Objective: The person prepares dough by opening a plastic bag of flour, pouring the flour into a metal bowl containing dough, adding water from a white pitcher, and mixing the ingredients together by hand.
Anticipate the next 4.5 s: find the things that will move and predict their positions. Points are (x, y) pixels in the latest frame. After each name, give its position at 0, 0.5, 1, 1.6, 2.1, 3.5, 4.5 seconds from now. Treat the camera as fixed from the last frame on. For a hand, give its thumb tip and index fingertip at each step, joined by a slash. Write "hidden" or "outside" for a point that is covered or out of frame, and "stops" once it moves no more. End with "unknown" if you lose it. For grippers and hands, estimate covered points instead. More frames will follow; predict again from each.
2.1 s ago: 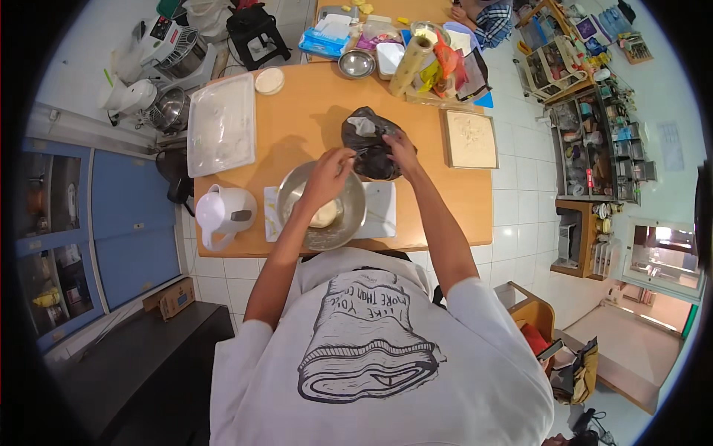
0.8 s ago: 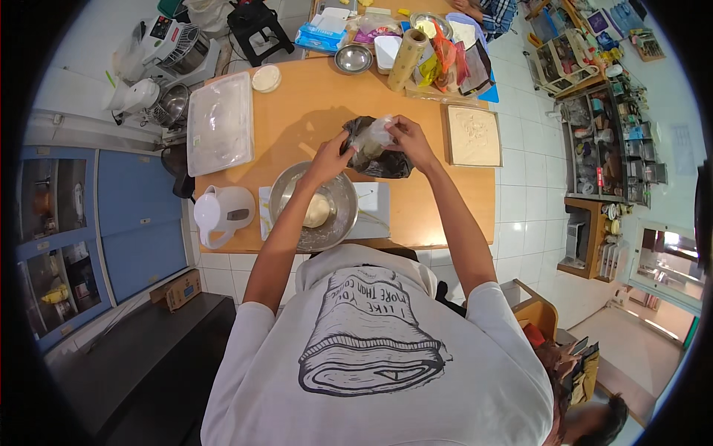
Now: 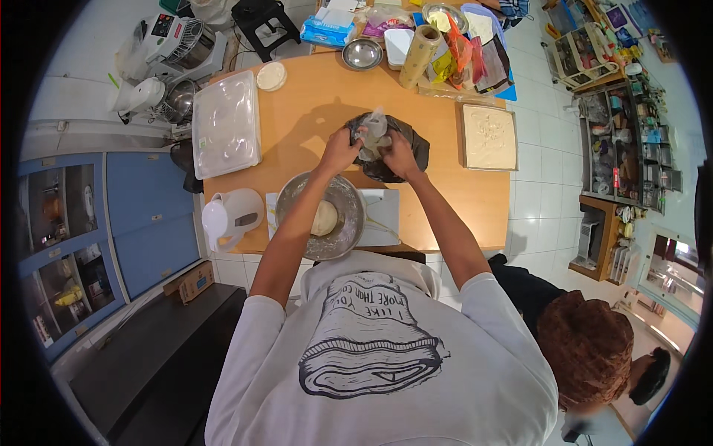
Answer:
black plastic bag: (390, 148) (447, 118) stops
clear plastic flour bag: (373, 135) (391, 134) (391, 172) (374, 159) (328, 171) (368, 150) (414, 153)
left hand: (362, 138)/(363, 130) (355, 133)/(351, 125) (331, 178)/(359, 167) (340, 169)/(338, 162) (306, 142)/(305, 156) (351, 120)/(357, 132) (397, 160)/(402, 140)
right hand: (382, 147)/(385, 131) (394, 140)/(398, 125) (408, 167)/(417, 141) (402, 141)/(403, 132) (355, 152)/(346, 161) (385, 166)/(388, 160) (438, 168)/(440, 165)

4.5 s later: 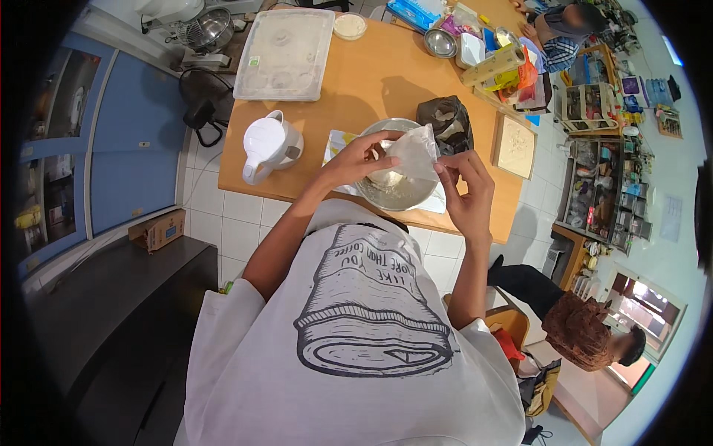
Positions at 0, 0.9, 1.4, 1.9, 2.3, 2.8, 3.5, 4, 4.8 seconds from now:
left hand: (397, 160)/(401, 140) (409, 132)/(417, 127) (406, 137)/(413, 131) (402, 138)/(408, 128) (395, 149)/(398, 143) (391, 145)/(394, 140) (390, 155)/(390, 148) (389, 147)/(387, 142) (382, 148)/(381, 140)
right hand: (437, 167)/(439, 165) (451, 161)/(451, 157) (452, 160)/(454, 157) (445, 161)/(446, 162) (444, 158)/(443, 159) (429, 165)/(437, 148) (434, 156)/(432, 154) (437, 155)/(437, 152) (420, 161)/(418, 155)

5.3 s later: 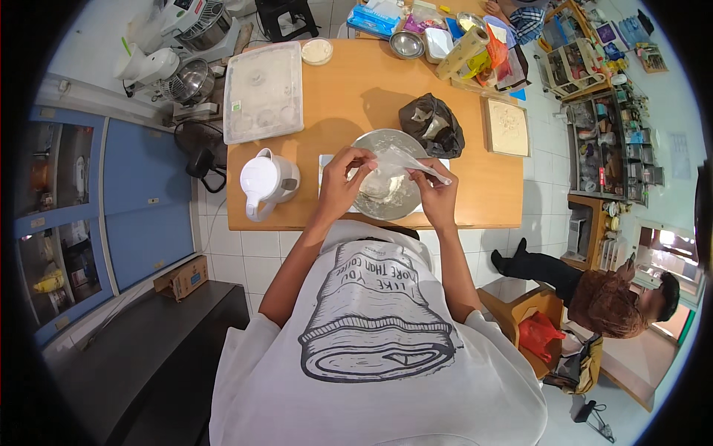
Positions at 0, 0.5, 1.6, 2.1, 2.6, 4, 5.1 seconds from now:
clear plastic flour bag: (401, 165) (400, 160) (399, 158) (398, 165) (397, 163) (387, 179) (395, 175)

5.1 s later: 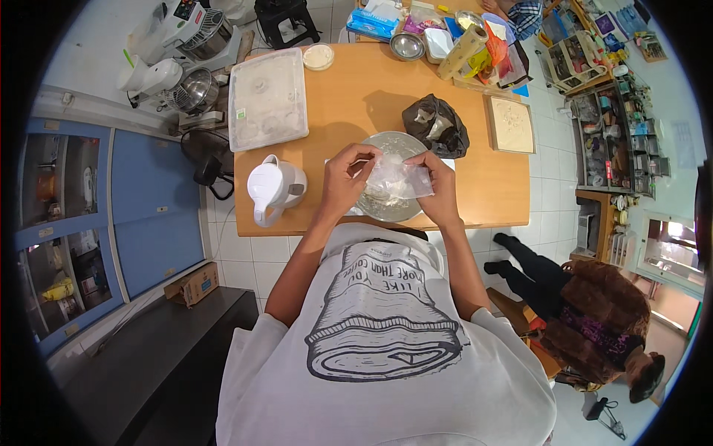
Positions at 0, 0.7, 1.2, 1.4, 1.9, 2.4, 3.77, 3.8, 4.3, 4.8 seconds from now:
clear plastic flour bag: (399, 177) (401, 176) (401, 170) (404, 156) (404, 140) (397, 138) (385, 177) (386, 177) (387, 186) (467, 161)
left hand: (374, 161)/(376, 152) (367, 160)/(367, 151) (370, 160)/(369, 149) (382, 171)/(380, 165) (376, 163)/(373, 162) (373, 165)/(370, 160) (383, 175)/(371, 154) (381, 174)/(370, 154) (380, 175)/(374, 163) (430, 131)/(430, 129)
right hand: (410, 179)/(410, 168) (414, 175)/(416, 165) (417, 171)/(417, 160) (422, 162)/(422, 155) (405, 168)/(412, 153) (404, 176)/(409, 163) (399, 167)/(406, 161) (398, 168)/(405, 161) (402, 184)/(403, 175) (476, 166)/(475, 160)

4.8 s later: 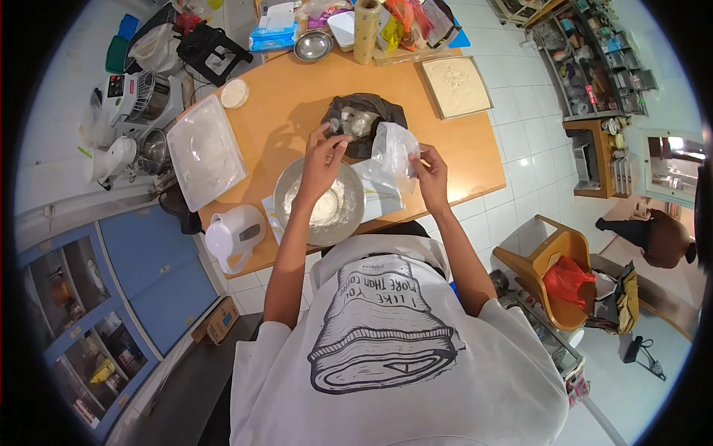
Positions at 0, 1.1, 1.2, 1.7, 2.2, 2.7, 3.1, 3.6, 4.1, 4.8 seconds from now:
clear plastic flour bag: (393, 157) (347, 119) (352, 123) (359, 133) (361, 130) (344, 131) (345, 135) (340, 132) (340, 132) hidden
left hand: (340, 142)/(344, 137) (340, 126)/(341, 121) (342, 124)/(342, 119) (344, 122)/(343, 119) (352, 125)/(351, 118) (337, 131)/(336, 126) (336, 138)/(336, 132) (285, 212)/(279, 205) (283, 207)/(279, 197) (290, 205)/(288, 196)
right hand: (409, 156)/(408, 148) (341, 145)/(330, 131) (346, 156)/(334, 143) (379, 128)/(378, 118) (347, 158)/(341, 151) (357, 149)/(345, 138) (349, 154)/(343, 151) (378, 177)/(373, 171) (329, 212)/(315, 199) (326, 221)/(319, 202)

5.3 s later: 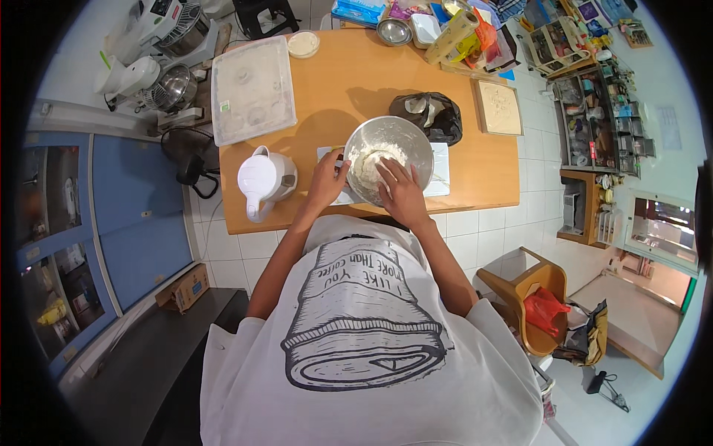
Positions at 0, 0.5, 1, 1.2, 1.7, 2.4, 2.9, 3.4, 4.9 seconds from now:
white pitcher: (265, 178) (265, 178) (265, 178) (265, 178) (263, 187) (312, 192) (339, 180) (342, 179) (274, 181)
left hand: (349, 161)/(347, 151) (343, 165)/(341, 152) (246, 201)/(247, 197) (252, 196)/(261, 198) (239, 198)/(259, 208) (276, 180)/(268, 188) (307, 161)/(291, 175) (315, 159)/(294, 170) (243, 192)/(254, 200)
right hand: (381, 189)/(380, 169) (385, 188)/(383, 167) (316, 181)/(307, 175) (304, 175)/(293, 177) (318, 170)/(306, 174) (355, 199)/(343, 177) (373, 196)/(359, 175) (373, 194)/(360, 177) (298, 179)/(290, 159)

